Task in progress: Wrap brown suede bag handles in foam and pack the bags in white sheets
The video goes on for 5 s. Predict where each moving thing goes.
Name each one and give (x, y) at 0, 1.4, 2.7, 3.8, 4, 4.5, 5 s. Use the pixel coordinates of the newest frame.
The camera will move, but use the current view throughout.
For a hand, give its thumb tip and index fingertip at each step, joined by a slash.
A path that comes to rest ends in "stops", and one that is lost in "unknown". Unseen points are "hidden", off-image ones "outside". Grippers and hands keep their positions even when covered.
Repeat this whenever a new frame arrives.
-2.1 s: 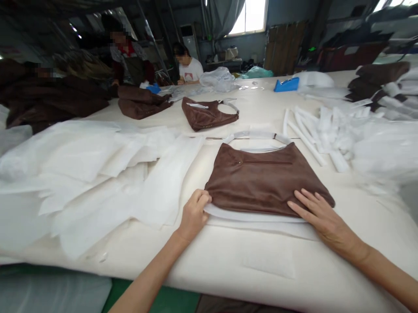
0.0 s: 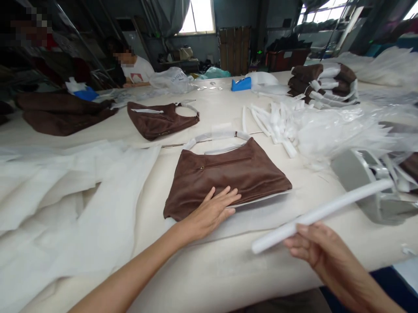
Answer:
long white wrapping strip: (238, 261) (238, 261) (218, 130) (233, 180) stops
left hand: (234, 211)/(243, 196) (230, 221)/(242, 207) (233, 214)/(239, 201) (226, 206)/(231, 203) stops
right hand: (296, 223)/(299, 225) (262, 214)/(247, 206) (218, 128)/(222, 132) (262, 252)/(244, 240) (266, 279)/(247, 258) (273, 276)/(249, 251) (272, 260)/(249, 239)

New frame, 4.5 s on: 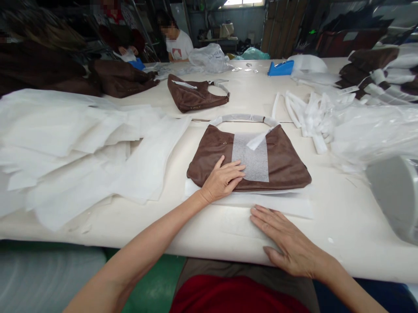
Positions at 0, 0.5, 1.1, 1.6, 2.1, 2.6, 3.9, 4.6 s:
long white wrapping strip: (251, 158) (251, 158) (251, 158) (251, 161) (247, 167) (245, 168) (248, 165) (248, 166)
left hand: (240, 179)/(245, 178) (240, 179)/(245, 178) (239, 178)/(245, 177) (237, 179)/(244, 179) (233, 179)/(243, 183) (233, 175)/(226, 178) (250, 197)/(256, 175) (240, 165)/(246, 169)
right hand: (268, 246)/(252, 220) (271, 234)/(253, 211) (264, 214)/(246, 206) (263, 227)/(248, 222) (261, 175)/(264, 186) (257, 173)/(262, 181) (258, 174)/(261, 179) (264, 169)/(263, 170)

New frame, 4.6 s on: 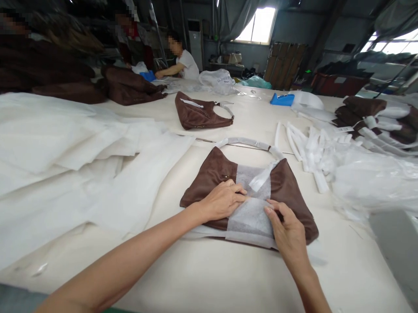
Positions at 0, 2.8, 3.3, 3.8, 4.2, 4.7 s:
piece of clear tape: hidden outside outside (262, 201) (259, 192) (254, 202)
right hand: (269, 210)/(267, 210) outside outside (266, 200)/(269, 203) (266, 191)/(270, 193) (260, 211)/(266, 214)

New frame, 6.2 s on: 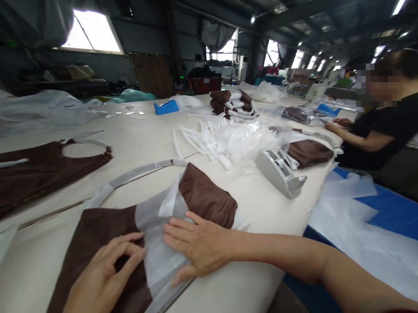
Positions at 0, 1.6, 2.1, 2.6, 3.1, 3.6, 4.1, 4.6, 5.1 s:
piece of clear tape: hidden (311, 179) (313, 204) (227, 310) (148, 258) (148, 247) (156, 248) stops
right hand: (172, 288)/(165, 239) (311, 177)/(311, 180) (306, 191)/(315, 199) (221, 301)/(241, 302) (163, 248)/(170, 248) (162, 248)/(165, 241) (158, 204)/(169, 204) (181, 249)/(160, 235) (174, 244)/(167, 243)

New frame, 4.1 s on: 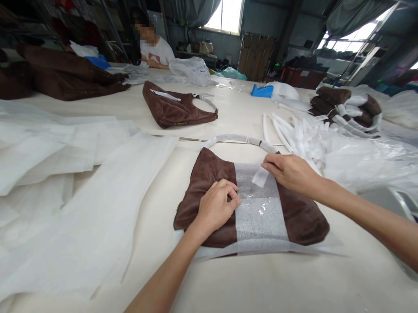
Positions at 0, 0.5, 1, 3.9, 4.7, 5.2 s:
piece of clear tape: hidden hidden hidden outside (244, 201) hidden
left hand: (237, 201)/(235, 205) (239, 200)/(236, 205) (238, 200)/(236, 205) (238, 194)/(229, 197) (237, 199)/(236, 204) (237, 200)/(235, 205)
right hand: (263, 169)/(266, 173) (261, 214)/(251, 192) (263, 207)/(256, 202) outside (253, 206)/(256, 210) unknown

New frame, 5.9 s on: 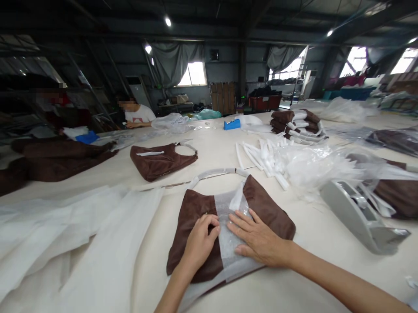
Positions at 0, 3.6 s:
left hand: (217, 227)/(219, 229) (163, 224)/(149, 220)
right hand: (237, 252)/(227, 225) (194, 201)/(194, 192)

